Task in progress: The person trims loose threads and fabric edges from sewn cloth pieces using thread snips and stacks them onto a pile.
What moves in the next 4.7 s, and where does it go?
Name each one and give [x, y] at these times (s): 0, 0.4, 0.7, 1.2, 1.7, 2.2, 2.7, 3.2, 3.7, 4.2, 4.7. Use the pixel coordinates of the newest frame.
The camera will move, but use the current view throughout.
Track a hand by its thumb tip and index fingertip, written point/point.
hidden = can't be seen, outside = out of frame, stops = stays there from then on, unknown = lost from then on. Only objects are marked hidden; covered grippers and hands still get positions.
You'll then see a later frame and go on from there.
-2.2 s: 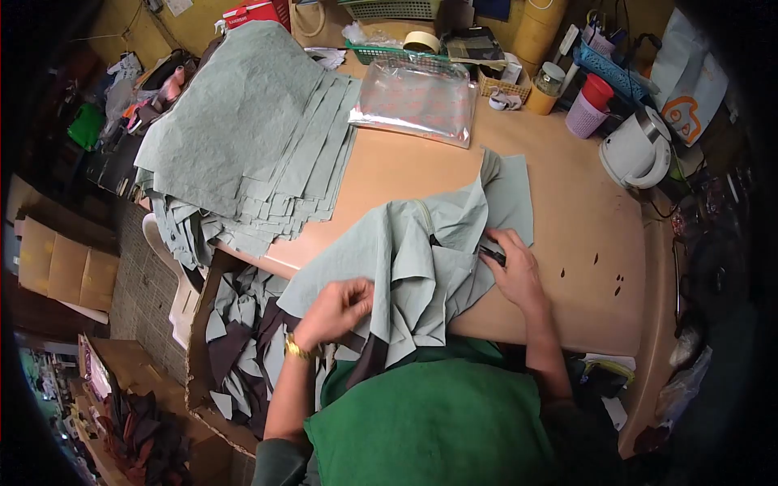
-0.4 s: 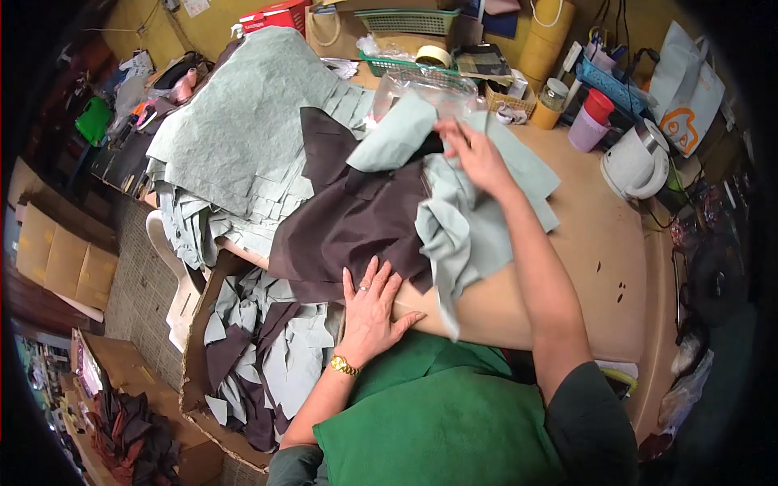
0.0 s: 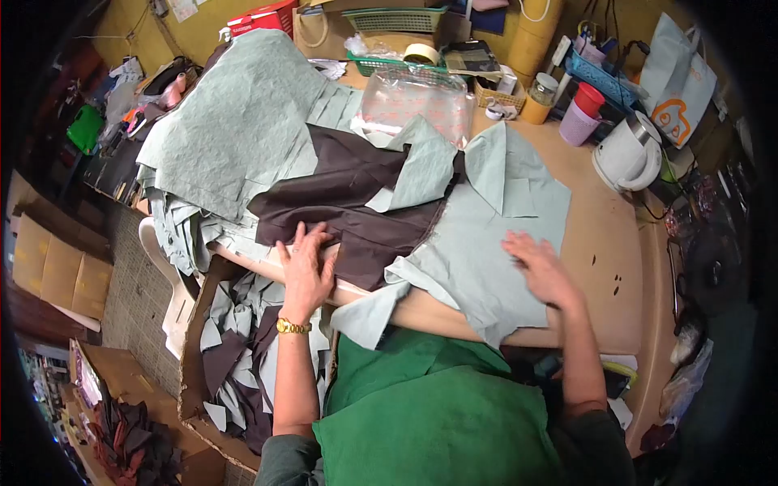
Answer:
sewn grey-green cloth piece with dark brown lining: [432, 219] [430, 220] [440, 192] [452, 212] [441, 234] [450, 219] [454, 222] [448, 227] [453, 227] stops
black thread snips: hidden hidden hidden [494, 317] [433, 309] [496, 261] [449, 304] [453, 302] [469, 302] [454, 298] [462, 290]
left hand: [333, 256]/[327, 238] [410, 299]/[413, 280] [394, 315]/[376, 284] [357, 319]/[362, 312] [408, 344]/[403, 326] [364, 300]/[364, 293] [399, 334]/[408, 318] [432, 323]/[416, 316] [438, 306]/[435, 292] [432, 336]/[425, 316] [440, 317]/[437, 304]
right hand: [523, 265]/[505, 244] [451, 157]/[440, 139] [423, 237]/[424, 220] [492, 318]/[488, 309] [434, 320]/[441, 302] [495, 261]/[486, 249] [443, 302]/[436, 283] [445, 312]/[439, 272] [453, 313]/[450, 274] [440, 299]/[449, 289] [441, 286]/[447, 285]

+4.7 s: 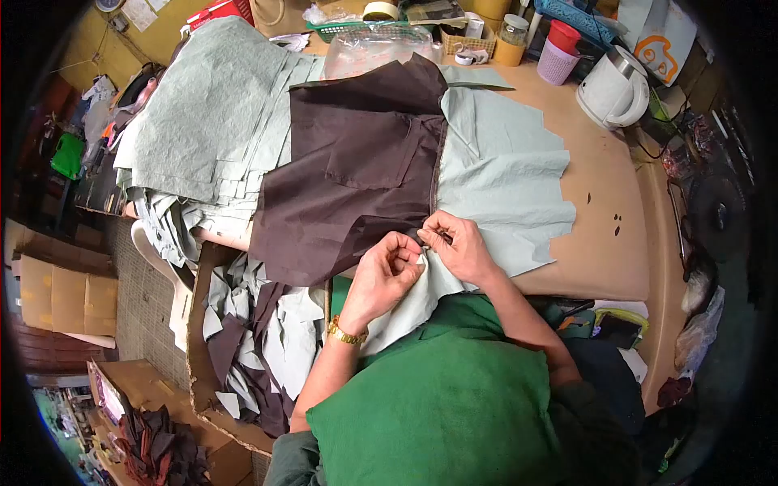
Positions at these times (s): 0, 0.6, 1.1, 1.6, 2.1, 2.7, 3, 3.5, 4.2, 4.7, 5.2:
black thread snips: [444, 237] [445, 235] [443, 237] [442, 238] [453, 242] [422, 277] [423, 278] [424, 277] [440, 259] [426, 279] [431, 257]
left hand: [422, 267]/[417, 253] [417, 265]/[403, 249] [408, 262]/[392, 260] [404, 267]/[393, 263] [406, 266]/[395, 258] [404, 273]/[393, 249] [404, 272]/[391, 248] [409, 267]/[387, 239] [401, 270]/[385, 242] [398, 272]/[383, 238] [395, 275]/[386, 261]
right hand: [420, 235]/[427, 233] [420, 228]/[426, 232] [417, 230]/[424, 237] [415, 232]/[423, 237] [428, 240]/[433, 235] [421, 264]/[418, 258] [419, 265]/[420, 263] [416, 261]/[417, 257] [427, 258]/[420, 247] [415, 266]/[412, 257] [419, 260]/[413, 246]

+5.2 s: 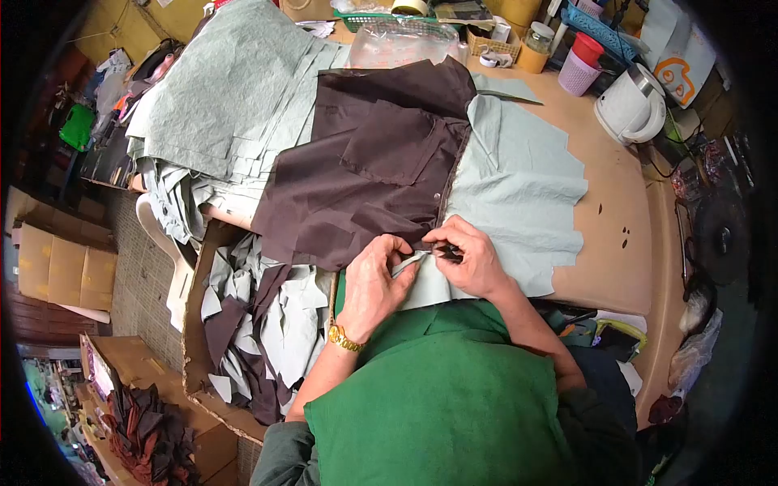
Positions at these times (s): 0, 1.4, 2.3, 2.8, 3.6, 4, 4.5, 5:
black thread snips: [447, 252] [456, 257] [440, 275] [430, 279] [435, 277] [446, 291] [443, 282] [450, 286]
left hand: [410, 266]/[402, 251] [421, 273]/[411, 262] [417, 269]/[412, 262] [417, 269]/[409, 262] [418, 274]/[416, 260] [421, 259]/[417, 264] [421, 289]/[421, 261] [427, 260]/[428, 266]
right hand: [435, 253]/[430, 238] [445, 259]/[438, 248] [435, 264]/[429, 254] [430, 264]/[434, 262] [432, 265]/[429, 255] [438, 268]/[435, 264] [439, 263]/[435, 255] [443, 267]/[438, 258]

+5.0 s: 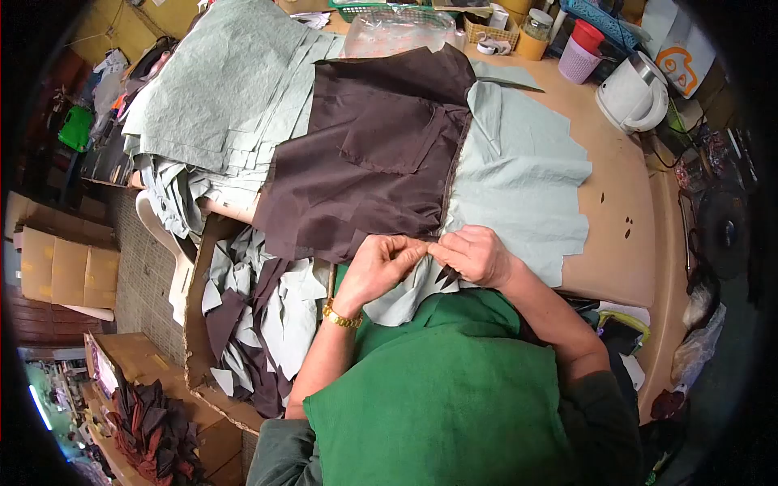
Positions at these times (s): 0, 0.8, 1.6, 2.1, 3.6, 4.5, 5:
sewn grey-green cloth piece with dark brown lining: [438, 164] [445, 165] [443, 167] [444, 166] [441, 165] [449, 168] [436, 211]
black thread snips: [447, 276] [478, 230] [457, 251] [452, 248] [472, 255] [462, 272] [561, 140]
left hand: [424, 249]/[425, 255] [447, 276]/[444, 247] [437, 276]/[434, 233] [437, 276]/[433, 228] [432, 253]/[420, 215] [409, 246]/[398, 226] unknown
right hand: [440, 256]/[435, 246] [468, 246]/[471, 221] [463, 260]/[462, 239] [459, 255]/[460, 240] [459, 255]/[466, 231] [464, 273]/[454, 252] [542, 144]/[552, 139]

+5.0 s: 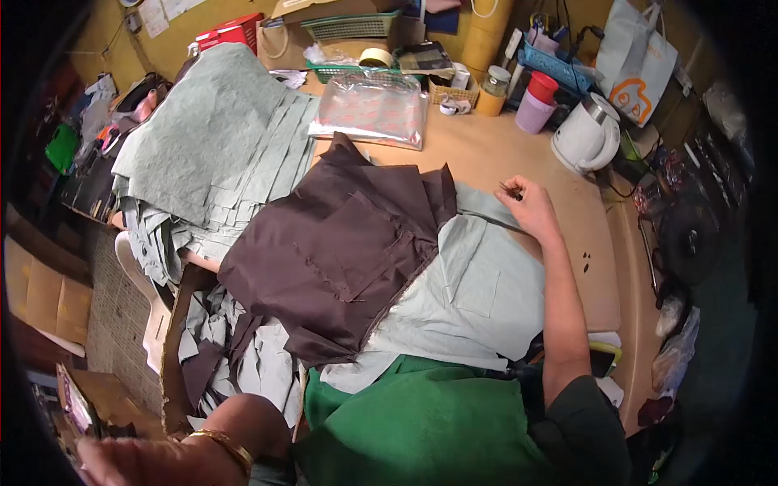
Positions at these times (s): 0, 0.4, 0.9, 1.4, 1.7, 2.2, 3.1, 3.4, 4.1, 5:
sewn grey-green cloth piece with dark brown lining: [401, 267] [404, 270] [411, 266] [398, 282] [402, 300] [402, 288] [417, 276] [423, 294] [415, 305] [413, 308]
black thread snips: [514, 193] [521, 214] [477, 181] [483, 219] [490, 247] [471, 181] [515, 152] [558, 127] [559, 84] [449, 88]
right hand: [497, 200]/[506, 193] [512, 221]/[519, 213] [457, 185]/[460, 181] [472, 218]/[471, 213] [465, 244]/[455, 226] [453, 181]/[452, 176] [535, 167]/[449, 123] [499, 166]/[505, 63] [509, 97]/[518, 86] [415, 108]/[419, 99]

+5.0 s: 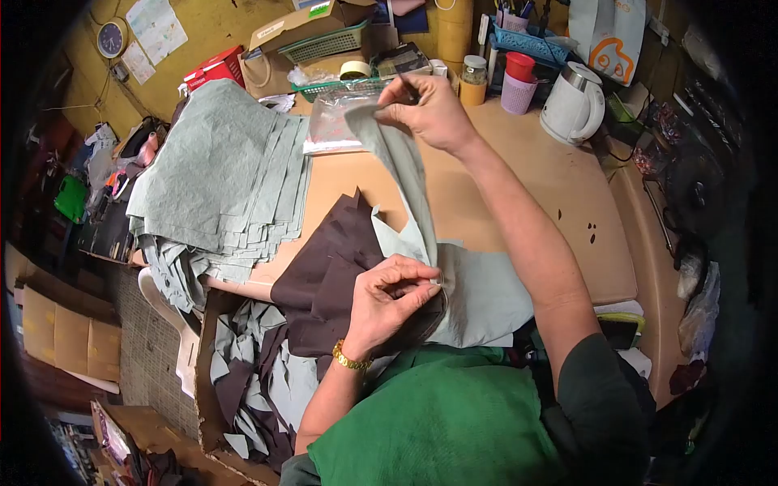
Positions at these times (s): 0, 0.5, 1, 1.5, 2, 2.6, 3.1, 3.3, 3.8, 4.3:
sewn grey-green cloth piece with dark brown lining: [407, 298] [403, 278] [403, 280] [402, 279] [396, 291] [403, 288] [404, 281] stops
black thread snips: [408, 89] [476, 240] [461, 258] [449, 265] [442, 280] [460, 250] [470, 255] [470, 254] [456, 243] [456, 283]
left hand: [435, 290]/[437, 273] [420, 277]/[421, 239] [422, 279]/[412, 224] [422, 277]/[423, 225] [410, 253]/[419, 250] [419, 226]/[406, 226] [432, 279]/[415, 276] [428, 285]/[418, 281] [424, 285]/[430, 266] [423, 289]/[434, 262]
right hand: [381, 114]/[383, 105] [440, 251]/[440, 251] [427, 263]/[425, 254] [427, 271]/[433, 259] [411, 284]/[420, 279] [435, 247]/[440, 262] [434, 256]/[448, 269] [433, 256]/[447, 266] [435, 252]/[442, 234] [444, 285]/[441, 263]

